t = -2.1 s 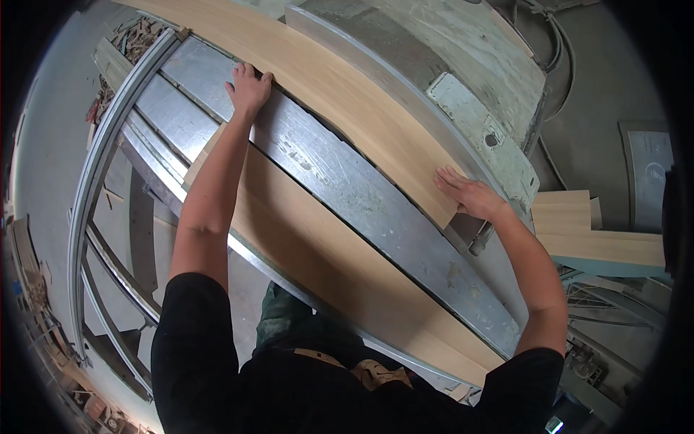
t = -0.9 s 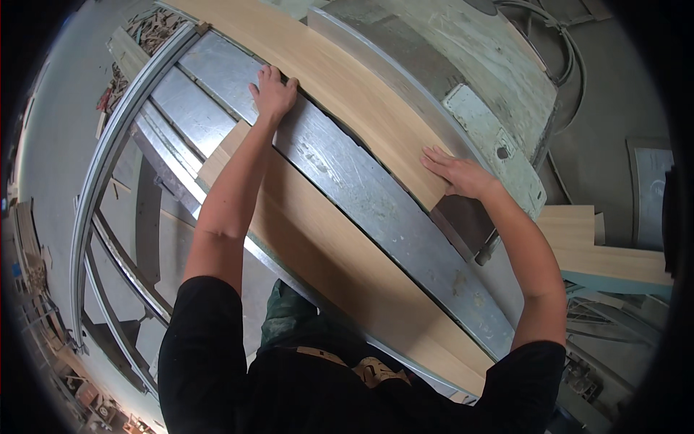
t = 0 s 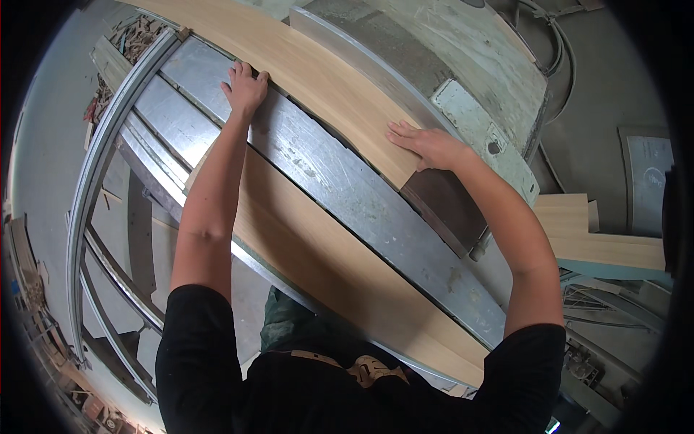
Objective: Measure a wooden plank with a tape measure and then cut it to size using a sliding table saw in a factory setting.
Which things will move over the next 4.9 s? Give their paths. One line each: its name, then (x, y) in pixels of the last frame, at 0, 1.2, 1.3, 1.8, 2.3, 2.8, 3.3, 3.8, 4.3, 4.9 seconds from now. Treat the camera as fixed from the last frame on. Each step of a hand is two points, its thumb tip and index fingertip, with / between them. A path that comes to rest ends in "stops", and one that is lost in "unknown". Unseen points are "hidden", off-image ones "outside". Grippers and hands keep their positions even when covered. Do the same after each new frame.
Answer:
long light wood-veneer plank: (293, 67) (281, 55) (277, 54) (267, 51) (257, 45) (219, 28) (204, 16) (182, 1) (199, 60) (351, 328)
right hand: (422, 167)/(388, 134) (399, 143)/(361, 110) (398, 141)/(360, 109) (385, 130)/(346, 97) (364, 109)/(323, 78) (339, 87)/(300, 60) (327, 64)/(302, 38) outside (432, 162)/(483, 136) outside/(502, 430)

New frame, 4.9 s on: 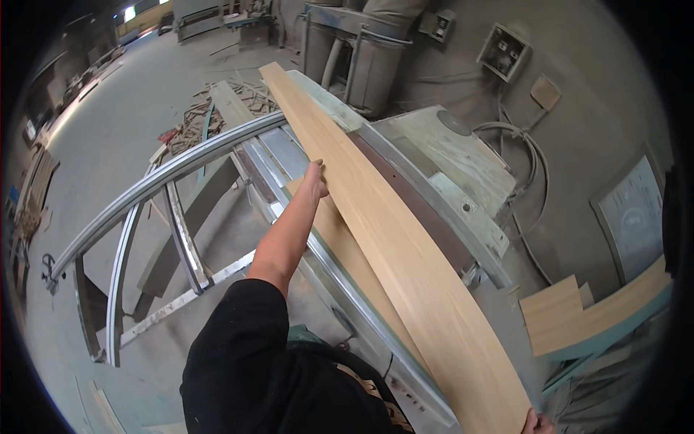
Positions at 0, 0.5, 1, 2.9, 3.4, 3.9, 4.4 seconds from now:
long light wood-veneer plank: (385, 228) (354, 246) (308, 266) outside outside outside outside
left hand: (320, 158)/(329, 162) (319, 196)/(342, 202) (300, 293)/(308, 300) outside outside outside outside
right hand: (531, 409)/(534, 414) outside outside (133, 410)/(131, 394) (124, 399)/(109, 400) (129, 386)/(114, 381) (122, 411)/(117, 395)

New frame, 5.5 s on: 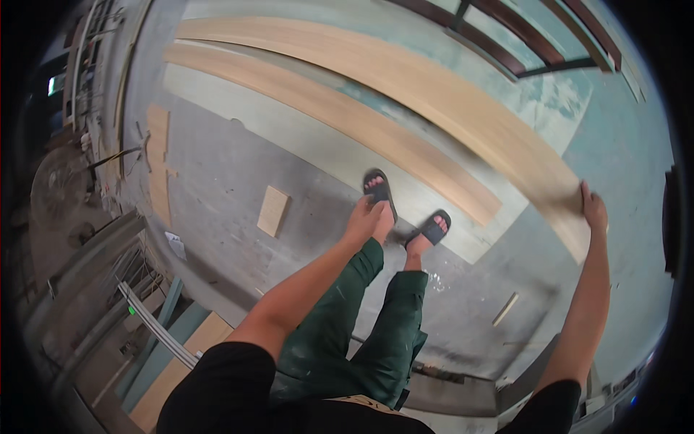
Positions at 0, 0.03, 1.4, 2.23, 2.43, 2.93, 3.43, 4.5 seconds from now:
long light wood-veneer plank: (401, 78) (427, 80) (436, 81) stops
long light wood-veneer plank: (342, 111) (342, 111) (404, 148) (352, 224) (276, 275) (139, 303) (173, 335) (248, 363)
left hand: (381, 202)/(372, 195) (386, 211)/(378, 202) (428, 173)/(427, 180) (288, 179)/(316, 177) (267, 151)/(270, 138) (178, 190)/(170, 189) (175, 233)/(167, 237) (181, 227)/(197, 236)
right hand: (583, 186)/(587, 196) (587, 187)/(593, 193) (487, 204)/(496, 191) (473, 412)/(482, 392) outside outside outside outside

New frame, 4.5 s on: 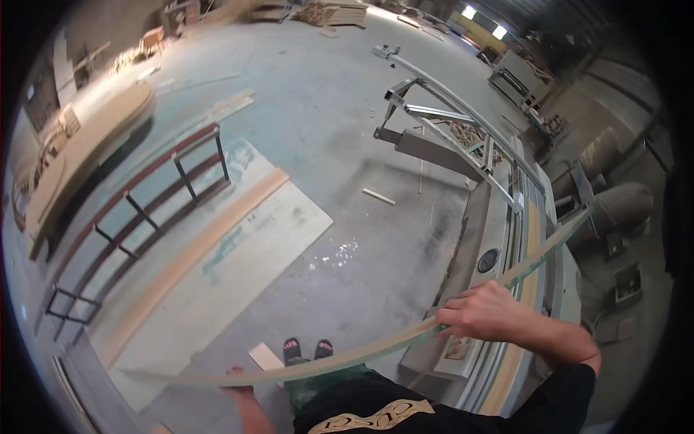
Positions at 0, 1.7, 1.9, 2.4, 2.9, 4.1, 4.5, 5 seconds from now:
long light wood-veneer plank: (358, 356) (550, 378) (545, 355) (550, 317) (534, 361) (510, 380) (514, 364) (523, 357)
left hand: (216, 379)/(228, 368) (497, 225)/(511, 225) (522, 251)/(522, 248) (562, 288)/(558, 295) (543, 369)/(535, 371) (533, 331)/(534, 313) (532, 328)/(532, 309) (539, 314)/(539, 297)
right hand: (443, 330)/(452, 315) (552, 426)/(561, 429) (543, 429)/outside outside outside outside outside outside

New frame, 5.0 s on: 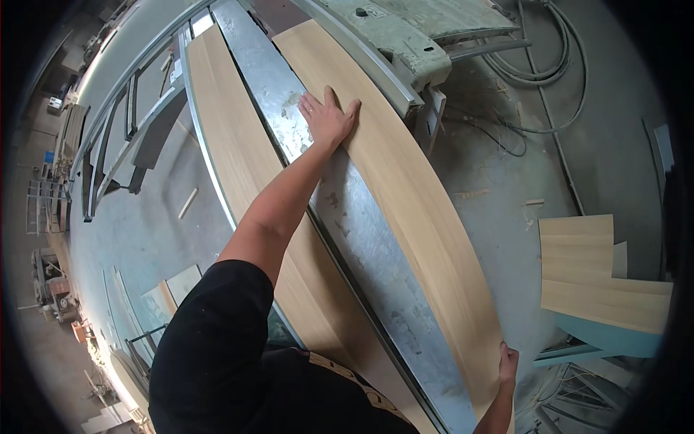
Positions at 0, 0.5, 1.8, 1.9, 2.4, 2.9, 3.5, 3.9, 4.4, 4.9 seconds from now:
long light wood-veneer plank: (410, 195) (410, 188) (397, 168) (395, 166) (390, 162) (400, 171) (386, 153) (373, 136) (366, 125) (358, 115)
left hand: (356, 102)/(323, 86) (353, 91)/(321, 80) (338, 73)/(309, 66) (338, 72)/(309, 65) (335, 68)/(306, 62) unknown
right hand: (502, 342)/(504, 358) (508, 333)/(512, 349) (504, 317)/(509, 333) (504, 316)/(509, 332) (504, 312)/(509, 326) (503, 309)/(509, 326) unknown

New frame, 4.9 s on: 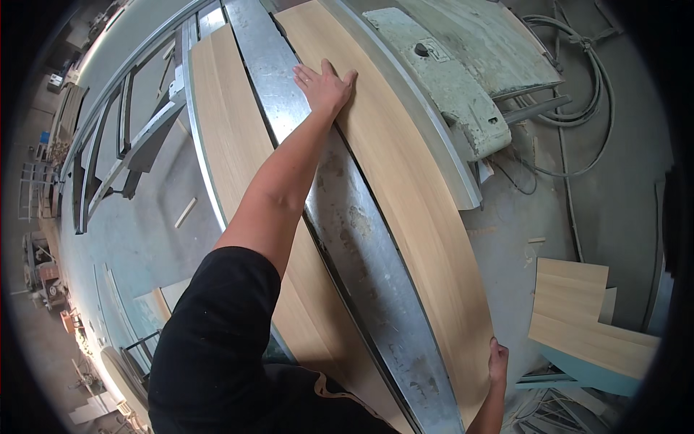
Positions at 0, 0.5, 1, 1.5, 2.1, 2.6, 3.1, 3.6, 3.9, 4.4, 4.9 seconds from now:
long light wood-veneer plank: (403, 184) (404, 179) (398, 189) (411, 188) (399, 167) (396, 160) (391, 151) (397, 161) (390, 152) (385, 141) (393, 170)
left hand: (353, 72)/(324, 63) (346, 63)/(319, 54) (360, 86)/(334, 68) (375, 106)/(349, 85) (364, 87)/(339, 68) (354, 73)/(331, 57) (350, 67)/(327, 53) (373, 105)/(347, 84) (366, 95)/(342, 75) (357, 82)/(334, 65) (355, 81)/(333, 65)
right hand: (493, 338)/(496, 354) (490, 329)/(493, 347) (488, 324)/(490, 344) (486, 317)/(485, 338) (484, 299)/(483, 323) (480, 283)/(479, 308) (476, 274)/(478, 300) (477, 269)/(473, 291) (472, 258)/(470, 284) (469, 247)/(469, 275) (485, 331)/(483, 346)

